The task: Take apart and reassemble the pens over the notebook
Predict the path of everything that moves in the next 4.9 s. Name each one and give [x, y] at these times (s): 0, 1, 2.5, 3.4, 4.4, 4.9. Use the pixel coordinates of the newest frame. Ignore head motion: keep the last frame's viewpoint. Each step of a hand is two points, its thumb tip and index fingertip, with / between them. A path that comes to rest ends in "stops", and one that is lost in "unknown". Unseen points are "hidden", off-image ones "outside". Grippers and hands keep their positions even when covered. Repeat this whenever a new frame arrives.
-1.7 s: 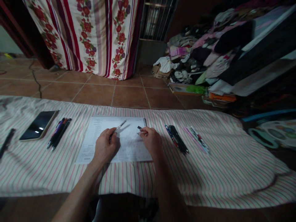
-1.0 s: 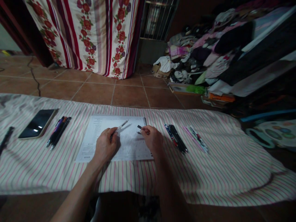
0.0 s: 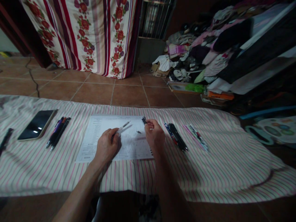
black pen grip section: [144, 121] [141, 121] [137, 123] [136, 123] [136, 124] [132, 125]
right hand: [147, 126]/[145, 122] [144, 120]/[147, 115] [140, 121]/[141, 116] [140, 122]/[141, 116] [139, 122]/[140, 116] [135, 123]/[136, 117]

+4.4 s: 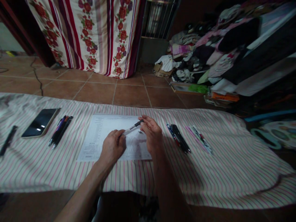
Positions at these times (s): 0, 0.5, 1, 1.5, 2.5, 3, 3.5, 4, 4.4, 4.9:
black pen grip section: [138, 124] [134, 125] [132, 125] [130, 127] [133, 126] [137, 127] [137, 128] [134, 128] stops
left hand: [123, 136]/[125, 132] [122, 136]/[125, 131] [123, 136]/[125, 131] [122, 135]/[125, 131] [123, 135]/[126, 132] [129, 138]/[130, 135] [131, 139]/[133, 138] [131, 136]/[132, 142] [131, 136]/[131, 141] [131, 136]/[132, 136]
right hand: [141, 122]/[142, 116] [137, 123]/[139, 118] [134, 124]/[136, 118] [131, 126]/[132, 120] [129, 128]/[129, 128] [134, 130]/[133, 128] [134, 130]/[132, 130] [131, 131]/[127, 125] [133, 130]/[129, 126] [136, 128]/[132, 121]

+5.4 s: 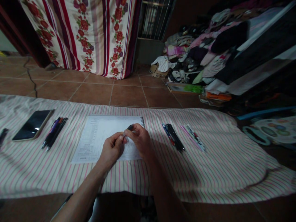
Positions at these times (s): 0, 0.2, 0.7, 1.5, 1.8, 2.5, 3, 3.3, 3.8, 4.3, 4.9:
right hand: [125, 130]/[128, 130] [127, 130]/[126, 126] [125, 128]/[129, 132] [125, 128]/[129, 128] [128, 127]/[126, 121] [129, 127]/[126, 121] [125, 128]/[128, 128] [130, 127]/[127, 123] [125, 128]/[129, 129] [129, 128]/[128, 126] [128, 129]/[126, 126]

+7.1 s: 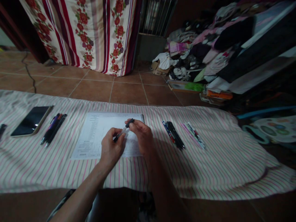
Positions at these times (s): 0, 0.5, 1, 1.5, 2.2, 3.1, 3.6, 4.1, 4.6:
black pen grip section: [129, 123] [149, 117] [142, 120] [142, 119] [140, 123] [135, 125] [131, 127] stops
right hand: [130, 123]/[128, 121] [150, 116]/[148, 113] [144, 118]/[145, 118] [146, 117]/[141, 117] [144, 118]/[139, 121] [139, 121]/[134, 122] [132, 125]/[131, 123] [130, 126]/[130, 126] [131, 126]/[129, 123]

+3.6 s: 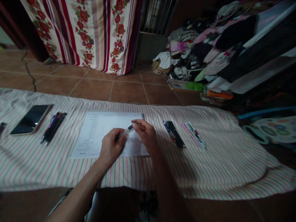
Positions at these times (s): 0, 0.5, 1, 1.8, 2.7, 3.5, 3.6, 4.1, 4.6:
right hand: [133, 124]/[131, 122] [131, 125]/[131, 125] [131, 125]/[129, 122] [128, 126]/[127, 126] [126, 127]/[130, 129] [128, 126]/[128, 124] [127, 126]/[128, 125] [130, 125]/[128, 122] [128, 127]/[126, 124]

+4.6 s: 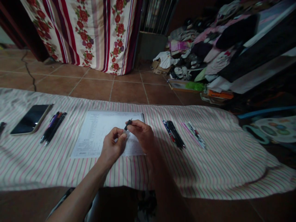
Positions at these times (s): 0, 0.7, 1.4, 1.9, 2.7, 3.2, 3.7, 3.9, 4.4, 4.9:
black pen grip section: [128, 124] [127, 122] [130, 124] [130, 123] [147, 118] [146, 115] [145, 118] [144, 118] [142, 119] [140, 119]
right hand: [128, 127]/[126, 123] [128, 126]/[126, 120] [131, 123]/[130, 120] [132, 123]/[130, 119] [151, 115]/[149, 114] [146, 117]/[147, 112] [148, 116]/[142, 116] [146, 116]/[143, 115] [144, 117]/[142, 118] [141, 118]/[139, 119]

